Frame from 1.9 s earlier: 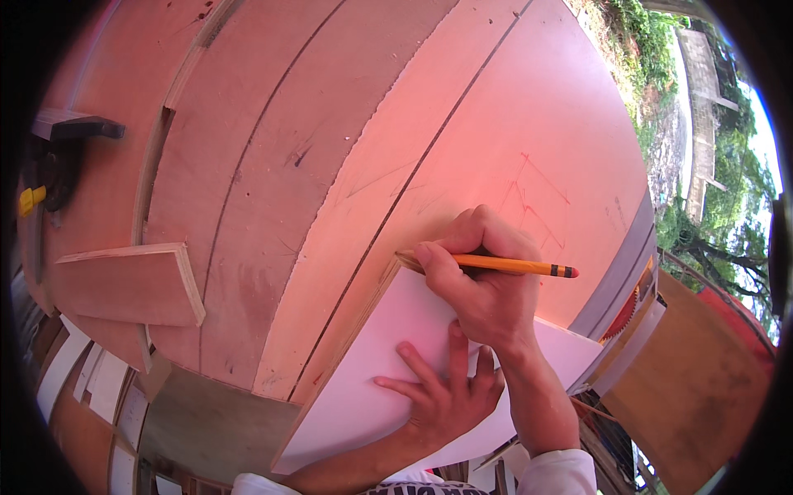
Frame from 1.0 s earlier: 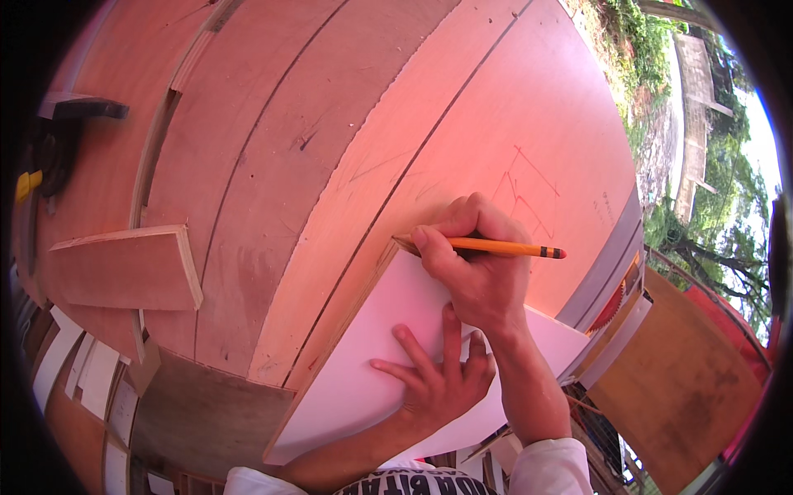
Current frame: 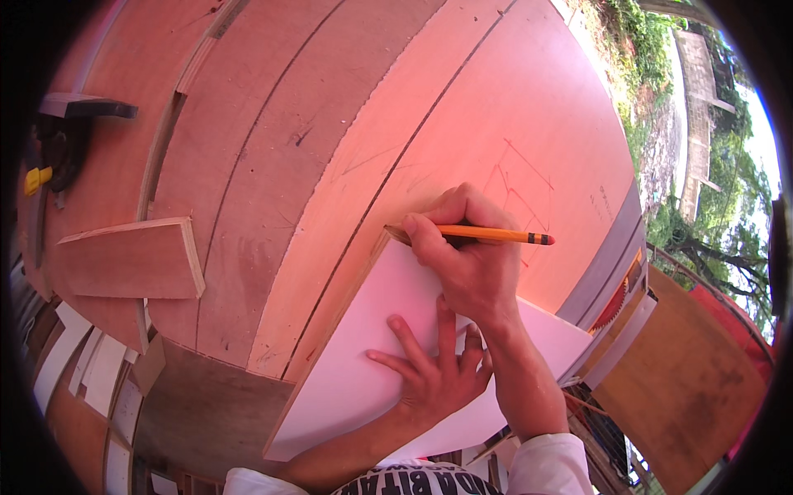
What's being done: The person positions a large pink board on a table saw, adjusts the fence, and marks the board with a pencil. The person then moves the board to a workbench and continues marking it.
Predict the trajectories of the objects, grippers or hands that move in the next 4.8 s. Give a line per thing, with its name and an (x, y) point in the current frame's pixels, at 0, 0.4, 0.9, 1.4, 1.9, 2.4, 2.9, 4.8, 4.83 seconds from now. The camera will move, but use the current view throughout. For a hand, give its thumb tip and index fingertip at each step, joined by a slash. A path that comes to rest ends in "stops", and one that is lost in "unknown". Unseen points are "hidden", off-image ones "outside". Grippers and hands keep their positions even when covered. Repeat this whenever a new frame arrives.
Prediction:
orange pencil: (473, 231) (475, 232) (471, 229) (567, 391) (503, 401) (502, 420) (477, 451) (509, 416) (511, 414)
large pink board: (415, 353) (415, 353) (415, 353) (439, 372) (443, 357) (465, 374) (535, 409) (567, 353) (567, 353)
left hand: (485, 348)/(462, 333) (483, 346)/(462, 332) (486, 347)/(461, 330) (483, 331)/(463, 313) (333, 349)/(267, 335) (277, 410)/(267, 383) (552, 470)/(537, 459) (579, 363)/(593, 349) (574, 370)/(587, 358)
right hand: (412, 225)/(431, 234) (414, 224)/(432, 234) (412, 220)/(432, 234) (566, 382)/(561, 372) (503, 400)/(491, 396) (506, 422)/(487, 414) (482, 450)/(470, 442) (515, 415)/(508, 406) (517, 412)/(509, 403)

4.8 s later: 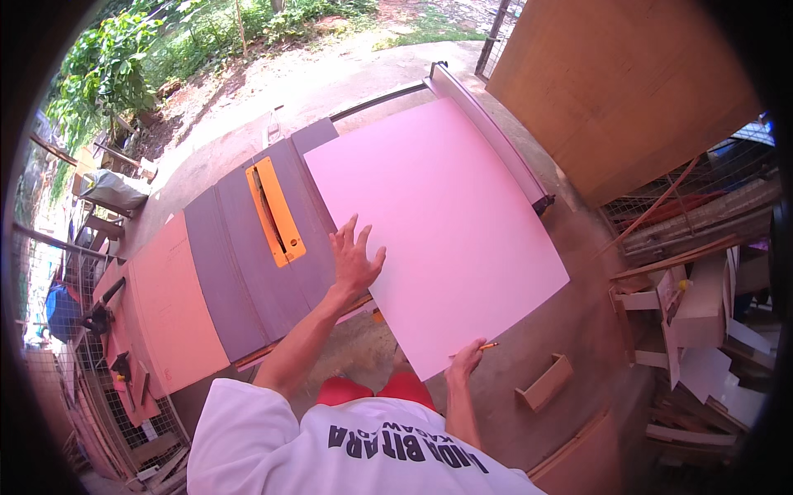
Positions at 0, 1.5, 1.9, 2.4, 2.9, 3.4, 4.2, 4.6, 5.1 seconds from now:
orange pencil: (483, 348) (205, 391) (194, 364) (171, 381) (342, 488) outside (576, 397) (621, 320) (627, 119)
large pink board: (442, 229) (407, 167) stops
rectangular plywood block: (141, 384) (141, 384) (145, 387) (138, 403) (137, 412) (143, 415) (143, 415) hidden hidden
left hand: (380, 252)/(365, 228) (167, 399)/(156, 395) (159, 381)/(143, 369) (150, 398)/(138, 394) (161, 401)/(147, 398) (300, 452)/(291, 439) (477, 363)/(466, 353) (497, 348)/(486, 352) (605, 146)/(597, 141)
right hand: (485, 339)/(464, 340) (203, 396)/(213, 391) (191, 369)/(200, 371) (171, 388)/(180, 388) (334, 486)/(341, 494) outside (573, 410)/(563, 417) (620, 316)/(612, 326) (624, 106)/(624, 119)

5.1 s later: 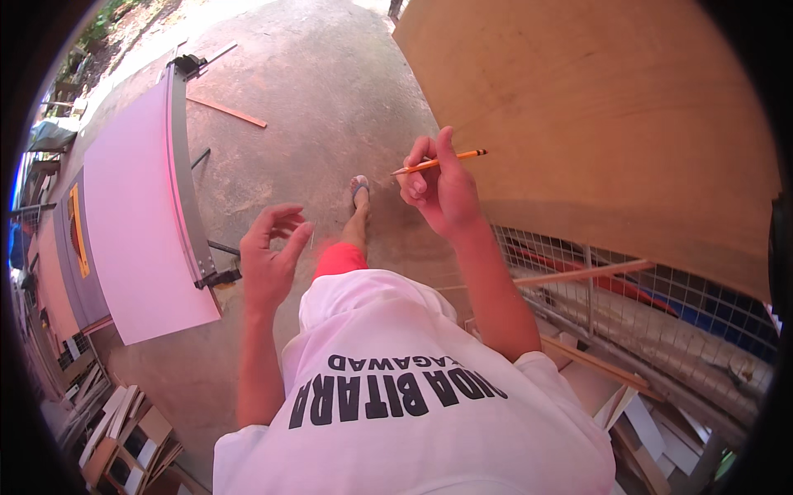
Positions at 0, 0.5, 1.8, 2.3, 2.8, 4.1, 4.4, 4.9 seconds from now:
orange pencil: (437, 162) outside hidden (129, 1) (104, 48) hidden hidden hidden
left hand: (308, 228)/(299, 213) outside (170, 90)/(173, 93) (140, 54)/(143, 55) (92, 109)/(94, 110) unknown
right hand: (452, 127)/(419, 164) outside outside (128, 3)/(133, 3) (103, 48)/(107, 45) unknown

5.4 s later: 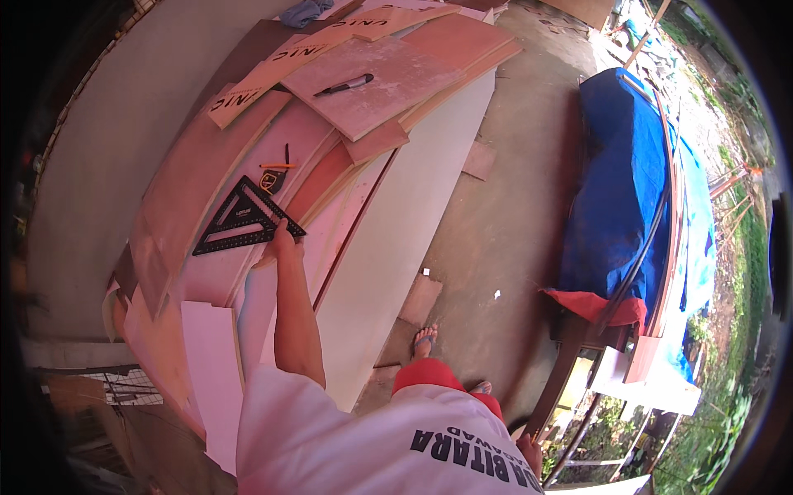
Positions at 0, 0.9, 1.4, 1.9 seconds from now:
orange pencil: (569, 438) (516, 446) outside outside
black triangular speed square: (247, 219) (358, 185) outside outside
left hand: (285, 214)/(276, 222) (380, 258)/(369, 241) (523, 484)/(518, 482) outside
right hand: (527, 434)/(518, 446) (512, 445)/(505, 446) outside outside

